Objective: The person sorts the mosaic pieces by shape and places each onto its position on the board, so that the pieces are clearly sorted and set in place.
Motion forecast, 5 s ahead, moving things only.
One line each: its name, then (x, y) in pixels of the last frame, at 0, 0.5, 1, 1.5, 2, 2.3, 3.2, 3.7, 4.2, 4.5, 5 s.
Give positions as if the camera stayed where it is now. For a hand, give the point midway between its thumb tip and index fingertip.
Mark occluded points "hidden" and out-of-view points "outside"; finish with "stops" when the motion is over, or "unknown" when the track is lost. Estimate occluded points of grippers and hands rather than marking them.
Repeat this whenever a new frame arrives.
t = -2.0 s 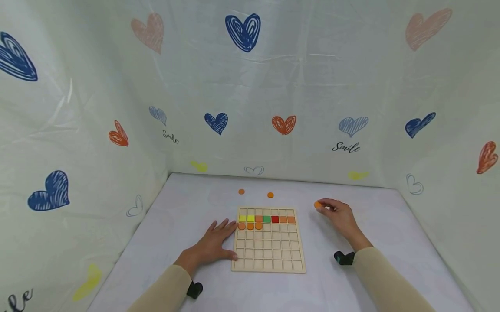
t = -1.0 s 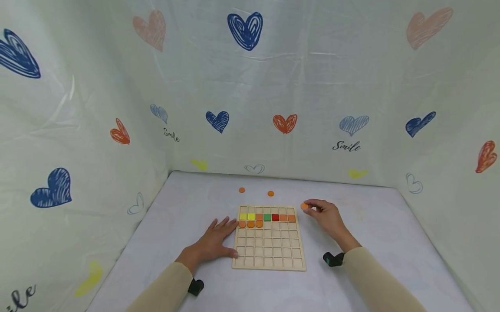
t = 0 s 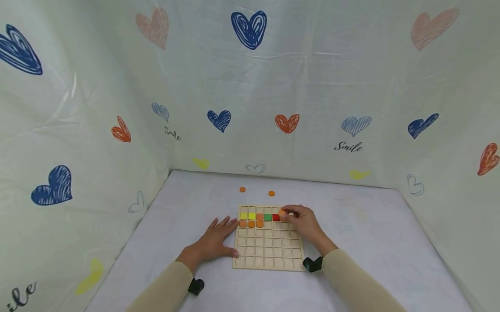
round orange mosaic piece: (282, 212) (274, 216) (268, 218) (264, 218) (264, 219) (266, 218) (269, 224) stops
right hand: (280, 215) (271, 219) (265, 220) (261, 221) (261, 221) (263, 221) (265, 227) (265, 226) (272, 208) (274, 196) (271, 192)

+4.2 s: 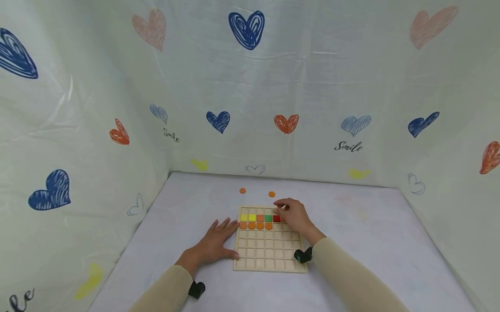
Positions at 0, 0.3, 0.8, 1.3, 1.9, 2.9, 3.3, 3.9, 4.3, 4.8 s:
round orange mosaic piece: (272, 194) (272, 194) (272, 194) (271, 194) (272, 195) (273, 194) (275, 197) (278, 206) (279, 213) (280, 221)
right hand: (272, 209) (274, 197) (271, 193) (270, 195) (270, 197) (270, 197) (272, 199) (274, 209) (277, 216) (276, 225)

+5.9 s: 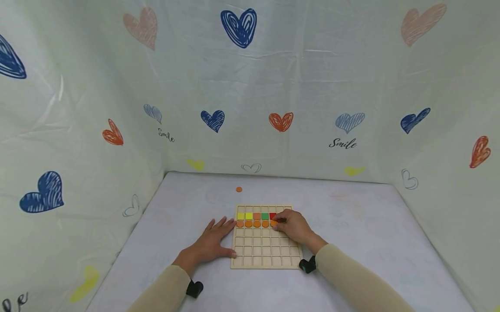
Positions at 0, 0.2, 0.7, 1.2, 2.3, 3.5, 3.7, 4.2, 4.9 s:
right hand: (271, 226) (271, 226) (271, 226) (271, 226) (275, 219) (262, 198) (256, 195) (245, 188) (236, 191)

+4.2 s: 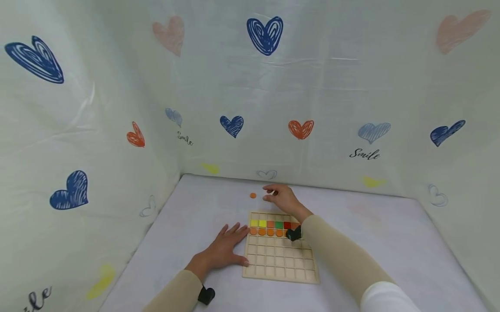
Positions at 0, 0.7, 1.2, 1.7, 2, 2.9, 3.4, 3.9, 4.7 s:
round orange mosaic piece: (253, 195) (253, 195) (253, 202) (253, 203) (254, 200) (265, 202) (278, 208) (293, 219) hidden
right hand: (260, 194) (251, 197) (250, 204) (250, 204) (252, 201) (261, 204) (274, 211) (290, 222) unknown

